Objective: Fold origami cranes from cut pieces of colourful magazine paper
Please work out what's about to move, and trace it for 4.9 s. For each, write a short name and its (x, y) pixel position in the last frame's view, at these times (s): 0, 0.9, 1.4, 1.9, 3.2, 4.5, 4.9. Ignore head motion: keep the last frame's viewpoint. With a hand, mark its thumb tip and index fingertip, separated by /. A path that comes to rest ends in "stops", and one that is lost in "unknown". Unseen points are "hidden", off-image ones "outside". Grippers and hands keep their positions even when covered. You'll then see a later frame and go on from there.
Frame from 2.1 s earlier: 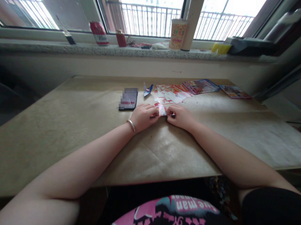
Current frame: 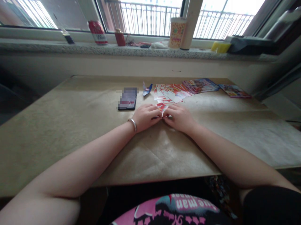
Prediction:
folded colourful magazine paper: (162, 111) (163, 110) (163, 109) (167, 111) (164, 112) (168, 115) (168, 115)
left hand: (161, 117)/(160, 117) (156, 115)/(155, 116) (157, 118)/(159, 115) (157, 122)/(163, 117) (157, 120)/(160, 117) (156, 121)/(160, 119) (158, 122)/(164, 118)
right hand: (165, 116)/(165, 118) (171, 118)/(172, 120) (167, 120)/(167, 121) (175, 110)/(171, 108) (170, 120)/(168, 122) (170, 114)/(174, 116) (170, 111)/(172, 113)

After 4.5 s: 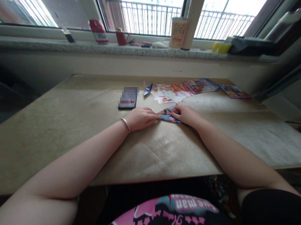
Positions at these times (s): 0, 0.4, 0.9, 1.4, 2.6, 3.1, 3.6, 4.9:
right hand: (170, 114)/(174, 116) (170, 111)/(172, 113) (170, 114)/(174, 117) (170, 114)/(174, 115) (167, 113)/(170, 115) (167, 113)/(170, 114) (167, 113)/(170, 115) (165, 114)/(167, 116)

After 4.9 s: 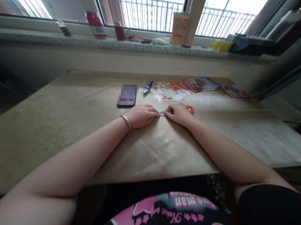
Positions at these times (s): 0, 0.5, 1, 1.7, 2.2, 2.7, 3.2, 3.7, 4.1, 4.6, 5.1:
folded colourful magazine paper: (166, 112) (166, 113) (166, 113) (166, 113) (166, 114) (162, 105) stops
left hand: (155, 117)/(161, 117) (155, 117)/(160, 117) (156, 117)/(160, 117) (150, 115)/(154, 117) (153, 117)/(157, 118) (156, 120)/(157, 123) (157, 119)/(159, 122) stops
right hand: (165, 113)/(167, 114) (165, 113)/(168, 114) (165, 113)/(168, 114) (165, 113)/(167, 114) (165, 116)/(164, 113) (162, 115)/(158, 113) (165, 114)/(161, 115) (166, 114)/(163, 114) (165, 118)/(161, 118) (166, 117)/(161, 117) (170, 113)/(165, 110)

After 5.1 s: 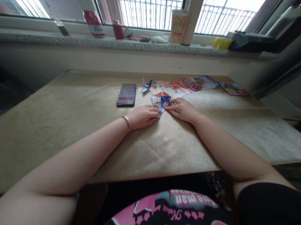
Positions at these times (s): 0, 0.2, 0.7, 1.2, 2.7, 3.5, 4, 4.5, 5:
folded colourful magazine paper: (161, 103) (161, 102) (159, 104) (159, 103) (161, 103) (159, 105) (159, 107) (159, 111) (161, 107)
left hand: (157, 118)/(159, 120) (158, 118)/(159, 120) (156, 116)/(160, 113) (156, 115)/(163, 110) (156, 116)/(160, 110) (156, 118)/(159, 110) (154, 113)/(156, 112) (156, 112)/(155, 113) (152, 109)/(152, 110)
right hand: (170, 111)/(164, 109) (170, 111)/(164, 109) (166, 111)/(160, 105) (163, 104)/(166, 107) (169, 109)/(163, 111) (166, 111)/(162, 111) (164, 110)/(163, 110) (162, 113)/(160, 113) (170, 108)/(169, 109)

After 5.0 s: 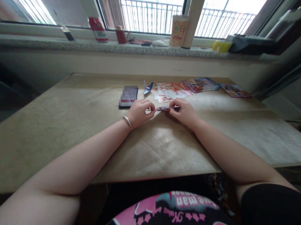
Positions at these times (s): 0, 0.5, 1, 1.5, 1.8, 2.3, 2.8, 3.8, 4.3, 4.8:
folded colourful magazine paper: (163, 109) (169, 108) (172, 106) (163, 112) (162, 111) (162, 110) (162, 115) stops
left hand: (154, 111)/(153, 112) (153, 110)/(152, 112) (151, 110)/(151, 110) (159, 114)/(156, 115) (158, 114)/(155, 116) (154, 114)/(152, 115) (155, 114)/(160, 111) (158, 122)/(159, 107) (158, 121)/(157, 99) (152, 107)/(150, 106)
right hand: (171, 109)/(171, 110) (177, 107)/(177, 108) (181, 105)/(181, 106) (168, 113)/(167, 115) (168, 113)/(167, 114) (175, 110)/(175, 111) (169, 117)/(166, 114) (172, 107)/(168, 103) (170, 117)/(166, 115) (166, 120)/(164, 112)

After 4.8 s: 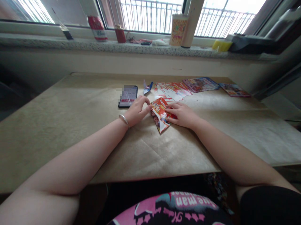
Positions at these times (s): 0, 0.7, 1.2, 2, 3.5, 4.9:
folded colourful magazine paper: (161, 114) (161, 113) (161, 113) (160, 111) (161, 107) (159, 106)
left hand: (152, 107)/(150, 106) (159, 121)/(159, 111) (159, 129)/(160, 108) (146, 112)/(150, 110) (148, 108)/(148, 105) (160, 120)/(156, 122)
right hand: (166, 120)/(164, 111) (161, 123)/(164, 109) (163, 128)/(164, 107) (174, 115)/(170, 112) (173, 111)/(174, 110) (172, 118)/(172, 118)

